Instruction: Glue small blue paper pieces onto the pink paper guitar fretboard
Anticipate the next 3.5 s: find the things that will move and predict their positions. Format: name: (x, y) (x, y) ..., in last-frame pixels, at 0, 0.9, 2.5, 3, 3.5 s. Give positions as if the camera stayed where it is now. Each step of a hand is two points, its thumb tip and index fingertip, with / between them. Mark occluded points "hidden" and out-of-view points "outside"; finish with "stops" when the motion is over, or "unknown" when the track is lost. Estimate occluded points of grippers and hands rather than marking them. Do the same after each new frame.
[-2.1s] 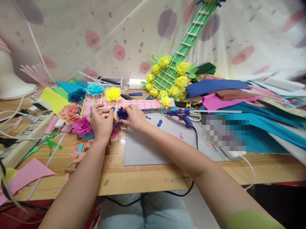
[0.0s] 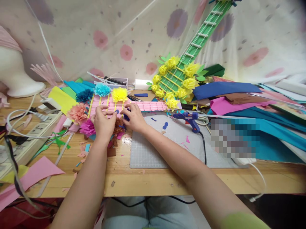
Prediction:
left hand: (116, 113)/(108, 108) (119, 114)/(117, 107) unknown

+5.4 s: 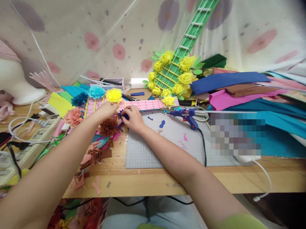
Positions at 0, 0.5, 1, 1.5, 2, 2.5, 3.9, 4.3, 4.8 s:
small blue paper petal: (164, 122) (164, 122) (164, 122) (164, 122) (164, 122) (164, 122) (156, 122) (157, 118) (160, 117)
right hand: (123, 117)/(122, 115) (123, 117)/(121, 116) (123, 117)/(121, 115) (125, 106)/(125, 109) (155, 118)/(157, 120) (181, 132)/(180, 131) (176, 116)/(177, 114) (179, 112)/(180, 115) (180, 112)/(179, 114)

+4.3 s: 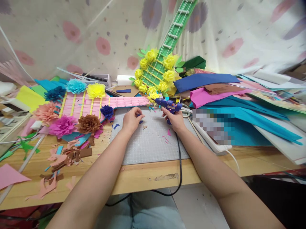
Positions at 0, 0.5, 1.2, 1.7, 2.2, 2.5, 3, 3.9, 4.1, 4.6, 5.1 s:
blue hot glue gun: (170, 106) (170, 106) (161, 114) (161, 114) (161, 114) (162, 114) (162, 113) (162, 114) (161, 115) (164, 110) (163, 111)
small blue paper petal: (142, 114) (144, 113) (141, 113) (140, 112) (141, 113) (141, 113) (142, 114) (141, 114) (141, 114) (140, 111) (135, 113)
left hand: (145, 116)/(142, 115) (145, 114)/(143, 108) (141, 113)/(135, 108) (141, 113)/(135, 108) (141, 113)/(135, 108) (141, 114)/(136, 109) (141, 114)/(132, 109) (141, 114)/(132, 109) (141, 114)/(132, 109) (140, 111)/(131, 107) (139, 110)/(131, 106)
right hand: (162, 108)/(163, 111) (162, 108)/(162, 110) (154, 120)/(156, 119) (154, 119)/(157, 121) (154, 119)/(157, 120) (155, 118)/(156, 119) (155, 119)/(157, 119) (155, 119)/(156, 118) (155, 120)/(156, 118) (156, 114)/(159, 113) (157, 116)/(162, 114)

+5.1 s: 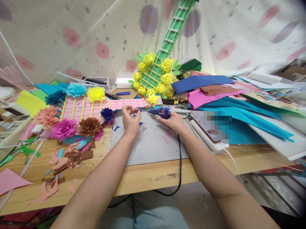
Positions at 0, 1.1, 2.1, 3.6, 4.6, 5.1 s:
small blue paper petal: (135, 114) (87, 108) (89, 104) (120, 118) (120, 116) (123, 117)
left hand: (139, 112)/(131, 108) (95, 105)/(79, 102) (91, 106)/(82, 104) (120, 115)/(115, 115) (80, 106)/(72, 105) (85, 99)/(91, 109)
right hand: (156, 118)/(161, 115) (148, 125)/(148, 127) (103, 117)/(105, 116) (118, 115)/(124, 116) (120, 115)/(123, 111) (123, 116)/(125, 112)

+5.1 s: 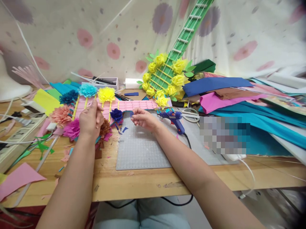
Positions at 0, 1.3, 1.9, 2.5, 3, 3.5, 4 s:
small blue paper petal: (132, 118) (129, 119) (128, 119) (125, 113) hidden hidden hidden
left hand: (97, 100)/(102, 110) (121, 117)/(118, 100) (121, 116)/(124, 113) (118, 116)/(120, 114) stops
right hand: (132, 117)/(134, 114) (131, 121)/(133, 112) (129, 119)/(132, 113) (128, 117)/(126, 112) (124, 114)/(120, 109) stops

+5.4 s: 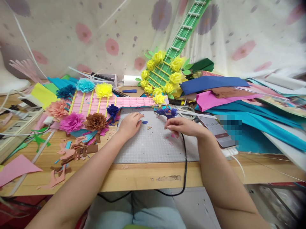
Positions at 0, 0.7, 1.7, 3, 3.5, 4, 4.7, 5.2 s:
blue hot glue gun: (170, 113) (167, 113) (171, 109) (168, 109) (172, 109) (170, 109) (169, 112) (163, 116)
small blue paper petal: (145, 122) (143, 121) (142, 121) (151, 121) (154, 117) (142, 115) stops
left hand: (139, 121)/(143, 117) (145, 124)/(145, 124) (145, 124)/(144, 123) (151, 119)/(142, 110) (155, 120)/(148, 115) (145, 115)/(140, 115) (143, 116)/(141, 115) (141, 117)/(141, 118)
right hand: (167, 128)/(166, 130) (161, 120)/(164, 118) (163, 114)/(164, 114) (155, 121)/(160, 114) (157, 118)/(164, 113) (160, 114)/(162, 115) (160, 116)/(165, 121) (155, 121)/(156, 121)

